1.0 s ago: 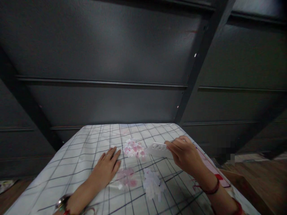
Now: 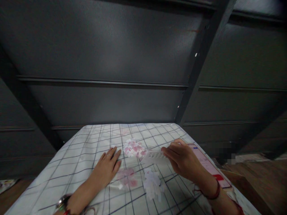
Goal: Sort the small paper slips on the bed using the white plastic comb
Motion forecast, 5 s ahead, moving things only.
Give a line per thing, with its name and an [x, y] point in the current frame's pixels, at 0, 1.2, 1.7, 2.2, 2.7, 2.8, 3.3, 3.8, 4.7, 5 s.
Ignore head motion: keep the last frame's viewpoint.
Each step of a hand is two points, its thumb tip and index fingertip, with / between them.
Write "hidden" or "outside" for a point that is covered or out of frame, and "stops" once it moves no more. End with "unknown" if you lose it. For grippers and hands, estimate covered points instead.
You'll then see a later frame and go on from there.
white plastic comb: [155, 158] [153, 154] [149, 153] [147, 155] [147, 156] [147, 157] [147, 157] [147, 154] [147, 155] [152, 153]
right hand: [168, 152]/[161, 153] [169, 153]/[159, 150] [164, 155]/[154, 154] [164, 155]/[153, 156] [160, 157]/[153, 159] [160, 158]/[154, 160] [163, 157]/[153, 158] [165, 154]/[154, 154] [165, 154]/[155, 154] [168, 152]/[159, 151]

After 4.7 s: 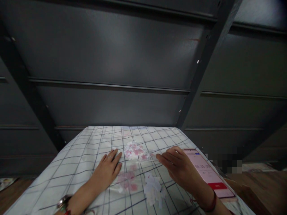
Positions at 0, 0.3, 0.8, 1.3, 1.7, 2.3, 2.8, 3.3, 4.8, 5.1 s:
white plastic comb: [149, 158] [154, 156] [150, 159] [151, 161] [149, 169] [150, 171] [152, 171] [152, 168] [157, 153] [159, 154]
left hand: [120, 164]/[122, 154] [120, 164]/[122, 154] [119, 164]/[121, 154] [118, 163]/[120, 153] [112, 159]/[111, 151] stops
right hand: [167, 158]/[156, 158] [170, 156]/[160, 155] [165, 159]/[156, 160] [168, 160]/[159, 160] [165, 167]/[155, 169] [164, 168]/[156, 169] [166, 166]/[159, 170] [166, 165]/[159, 165] [170, 150]/[164, 150] [173, 149]/[166, 152]

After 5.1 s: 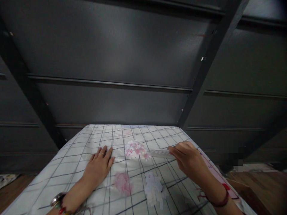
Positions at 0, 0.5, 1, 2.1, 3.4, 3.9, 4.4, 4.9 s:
white plastic comb: [161, 153] [162, 158] [152, 167] [164, 157] [158, 157] [157, 158] [160, 157] [160, 156]
right hand: [176, 149]/[168, 152] [175, 152]/[169, 155] [166, 162]/[160, 165] [175, 152]/[170, 155] [172, 155]/[165, 158] [171, 156]/[163, 158] [174, 152]/[168, 154] [174, 154]/[166, 154]

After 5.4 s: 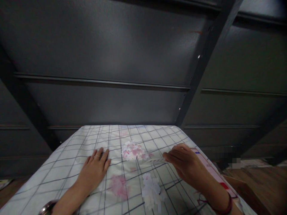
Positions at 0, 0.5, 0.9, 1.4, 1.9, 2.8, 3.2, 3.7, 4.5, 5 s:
white plastic comb: [156, 161] [156, 160] [155, 161] [154, 161] [154, 159] [155, 162] [153, 162] [152, 162] [144, 169] [148, 165]
right hand: [169, 157]/[163, 159] [169, 157]/[162, 159] [169, 157]/[161, 159] [170, 159]/[159, 160] [171, 158]/[160, 158] [173, 159]/[162, 159] [171, 162]/[159, 161] [167, 163]/[157, 162] [157, 170]/[149, 169] [164, 165]/[154, 161]

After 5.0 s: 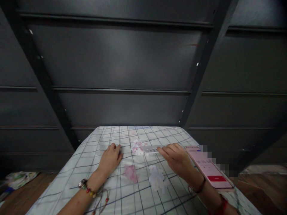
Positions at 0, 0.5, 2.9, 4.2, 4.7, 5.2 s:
white plastic comb: [152, 149] [188, 173] [189, 185] [170, 144] [170, 146] [170, 147]
left hand: [120, 153]/[120, 148] [118, 169]/[119, 163] outside [121, 151]/[122, 145] stops
right hand: [165, 151]/[157, 149] [187, 176]/[186, 181] outside [186, 146]/[178, 145] [186, 146]/[179, 147] [187, 145]/[180, 148]

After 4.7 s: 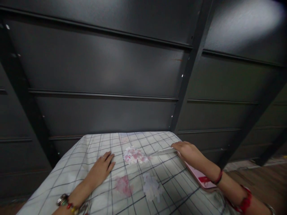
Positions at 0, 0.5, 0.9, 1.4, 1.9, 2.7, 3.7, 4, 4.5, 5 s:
white plastic comb: [165, 151] [165, 151] [162, 153] [168, 157] [164, 157] [153, 169] [154, 163] [146, 170] [155, 173] [160, 170]
right hand: [179, 149]/[172, 152] [180, 148]/[173, 152] [178, 149]/[171, 153] [186, 156]/[176, 156] [183, 159]/[173, 156] [176, 171]/[164, 170] [177, 163]/[164, 162] [170, 168]/[158, 169] [185, 171]/[168, 171] [189, 169]/[173, 170]

